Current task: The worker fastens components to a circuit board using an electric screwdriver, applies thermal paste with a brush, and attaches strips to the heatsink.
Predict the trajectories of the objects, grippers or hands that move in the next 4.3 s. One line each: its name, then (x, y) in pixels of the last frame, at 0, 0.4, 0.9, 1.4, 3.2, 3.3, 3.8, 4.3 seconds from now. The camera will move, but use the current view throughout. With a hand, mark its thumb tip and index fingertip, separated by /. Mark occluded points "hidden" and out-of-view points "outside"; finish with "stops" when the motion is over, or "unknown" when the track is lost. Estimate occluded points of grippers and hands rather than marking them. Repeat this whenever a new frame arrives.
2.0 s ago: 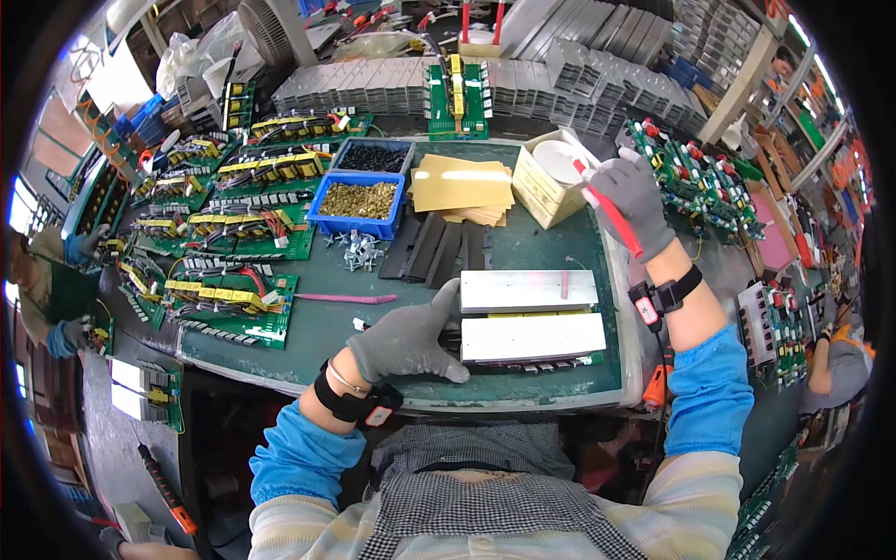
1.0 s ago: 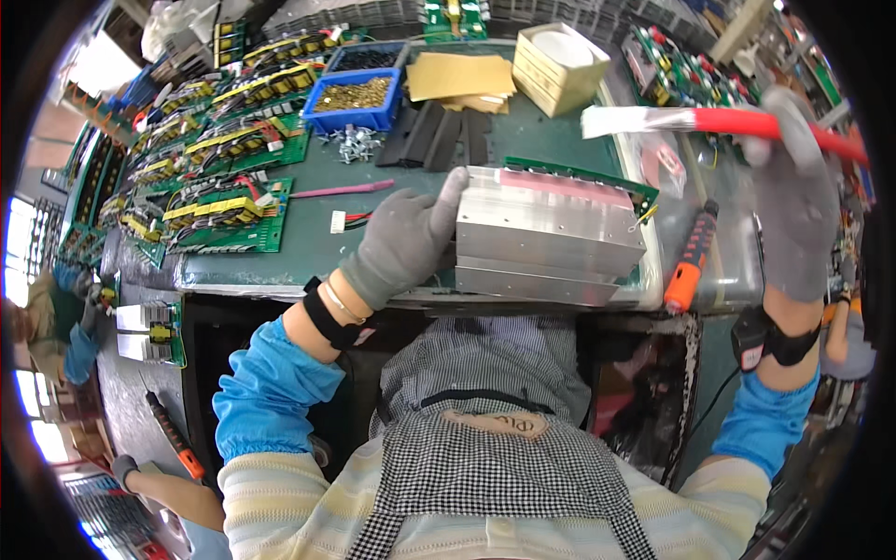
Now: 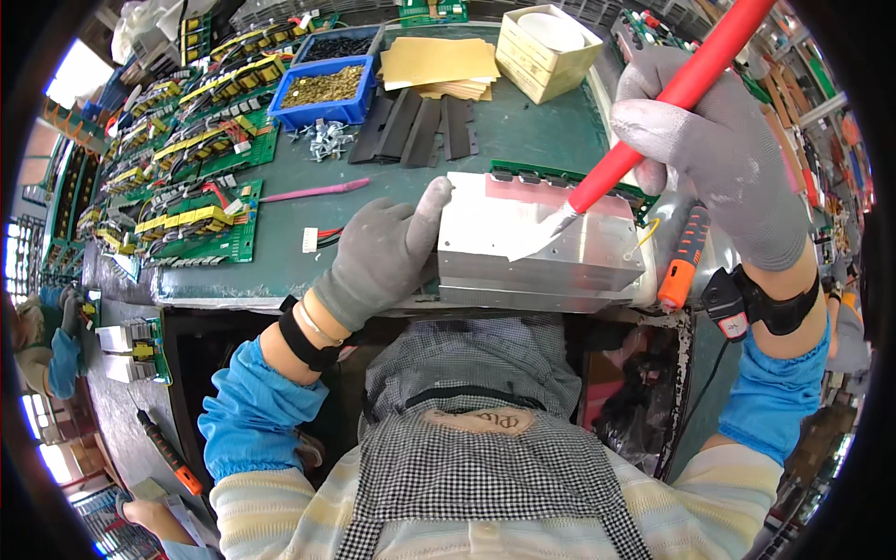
circuit board with aluminium heatsinks: (539, 238) (538, 235) (538, 238) (538, 242) (521, 191) (517, 187) (529, 183) (527, 192)
red-handled brush: (651, 129) (730, 156) (631, 98) (697, 165) (703, 18) (686, 1) (611, 9) (611, 9)
left hand: (434, 250)/(441, 175) (423, 248)/(428, 175) (432, 248)/(439, 174) (424, 246)/(431, 175) (440, 265)/(430, 164) (440, 270)/(429, 167) (442, 272)/(441, 168) (449, 269)/(442, 160)
right hand: (631, 113)/(632, 129) (707, 148)/(705, 162) (596, 81)/(601, 108) (679, 141)/(686, 155) (716, 10)/outside (695, 7)/outside (626, 56)/(614, 44) (635, 172)/(632, 157)

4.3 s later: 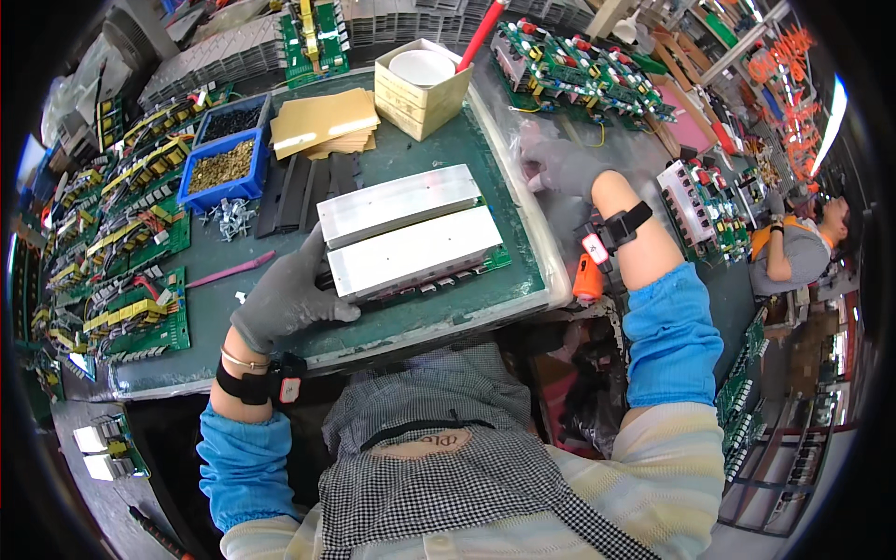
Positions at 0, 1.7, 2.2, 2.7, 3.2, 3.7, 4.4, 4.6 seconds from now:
pink insulating strip: hidden (588, 137) (413, 389) (422, 346) (424, 295) (415, 263) (416, 264) (422, 262)
left hand: (364, 319)/(339, 217) (327, 313)/(290, 218) (458, 382)/(436, 294) (409, 367)/(403, 344) (372, 311)/(355, 306) (369, 276)/(349, 284) (355, 282)/(324, 293) (363, 276)/(331, 288)
right hand: (531, 179)/(525, 166) (595, 121)/(596, 113) (477, 310)/(445, 289) (450, 345)/(440, 269) (471, 266)/(503, 226) (457, 239)/(487, 211) (464, 235)/(491, 194) (473, 233)/(496, 194)

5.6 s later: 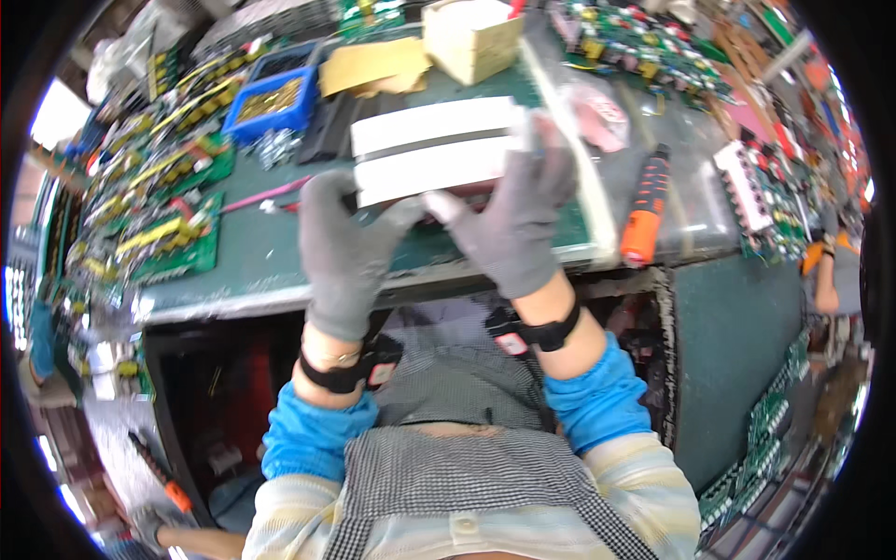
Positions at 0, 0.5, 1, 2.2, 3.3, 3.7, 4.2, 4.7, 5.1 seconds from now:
pink insulating strip: hidden hidden (609, 136) (547, 94) (450, 66) (425, 64) (427, 96) (434, 123) hidden
left hand: (414, 206)/(357, 183) (362, 222)/(341, 193) (326, 227)/(319, 202) (341, 154)/(328, 89) (409, 95)/(425, 66) (375, 62)/(387, 67) (371, 104)/(386, 100) (380, 127)/(397, 127) (360, 128)/(386, 117)
right hand: (427, 194)/(521, 112) (647, 147)/(658, 120) (625, 136)/(621, 128) (662, 82)/(646, 73) (505, 35)/(501, 20) (489, 57)/(466, 41) (489, 89)/(475, 86) (488, 109)/(478, 112) (504, 99)/(470, 70)

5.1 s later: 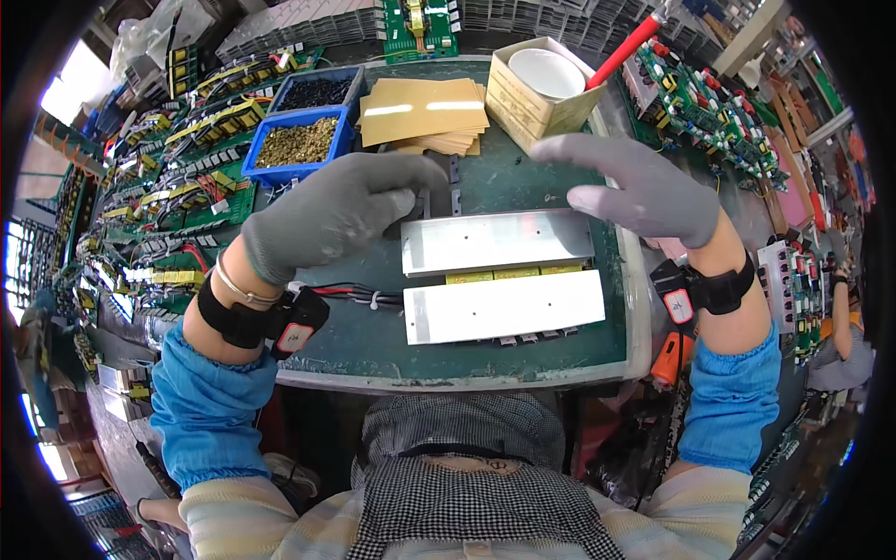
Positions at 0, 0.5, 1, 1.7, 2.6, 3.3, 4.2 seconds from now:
yellow insulating sheet: (423, 109) (423, 109) (423, 109) (423, 109) (435, 102) (487, 156) (510, 258)
left hand: (407, 217)/(437, 200) (440, 251)/(437, 205) (441, 254)/(438, 202) (378, 168)/(359, 113) (406, 143)/(408, 47) (442, 245)/(412, 83) (408, 237)/(383, 189)
right hand: (576, 203)/(543, 155) (559, 258)/(540, 158) (557, 256)/(541, 162) (595, 241)/(579, 160) (639, 310)/(643, 228) (660, 245)/(648, 190) (593, 252)/(583, 230)

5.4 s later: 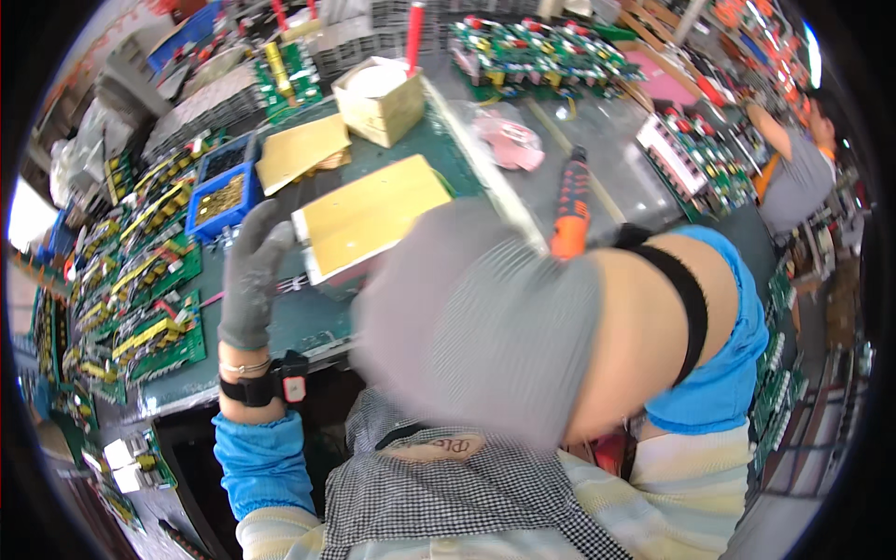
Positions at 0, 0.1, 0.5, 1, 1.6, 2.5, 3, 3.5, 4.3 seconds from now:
left hand: (289, 226)/(282, 205) (279, 225)/(269, 207) (273, 222)/(262, 206) (261, 214)/(261, 197) (257, 216)/(256, 201) (246, 153)/(236, 156) (252, 134)/(250, 137) (249, 136)/(262, 138) (345, 277)/(361, 278)
right hand: (468, 335)/(466, 312) (480, 369)/(482, 347) (427, 411)/(430, 392) (371, 434)/(374, 417) (369, 434)/(374, 419) (507, 249)/(524, 239) (509, 238)/(509, 223) (450, 220)/(438, 193) (359, 262)/(316, 252)

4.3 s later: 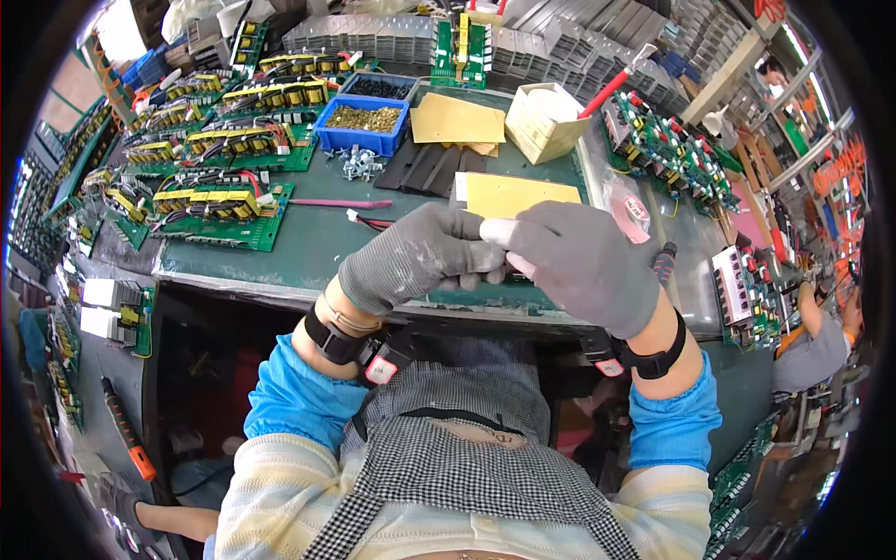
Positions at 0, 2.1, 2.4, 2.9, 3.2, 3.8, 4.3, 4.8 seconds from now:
left hand: (502, 253)/(504, 261) (417, 188)/(439, 187) (424, 182)/(445, 188) (439, 187)/(462, 200) (439, 178)/(461, 188) (471, 183)/(485, 194) (491, 190)/(506, 201) (506, 202)/(511, 225)
right hand: (522, 248)/(500, 219) (511, 180)/(506, 172) (498, 178)/(491, 147) (503, 183)/(495, 160) (563, 191)/(562, 180) (547, 187)/(545, 178) (552, 184)/(547, 161) (521, 197)/(517, 182)

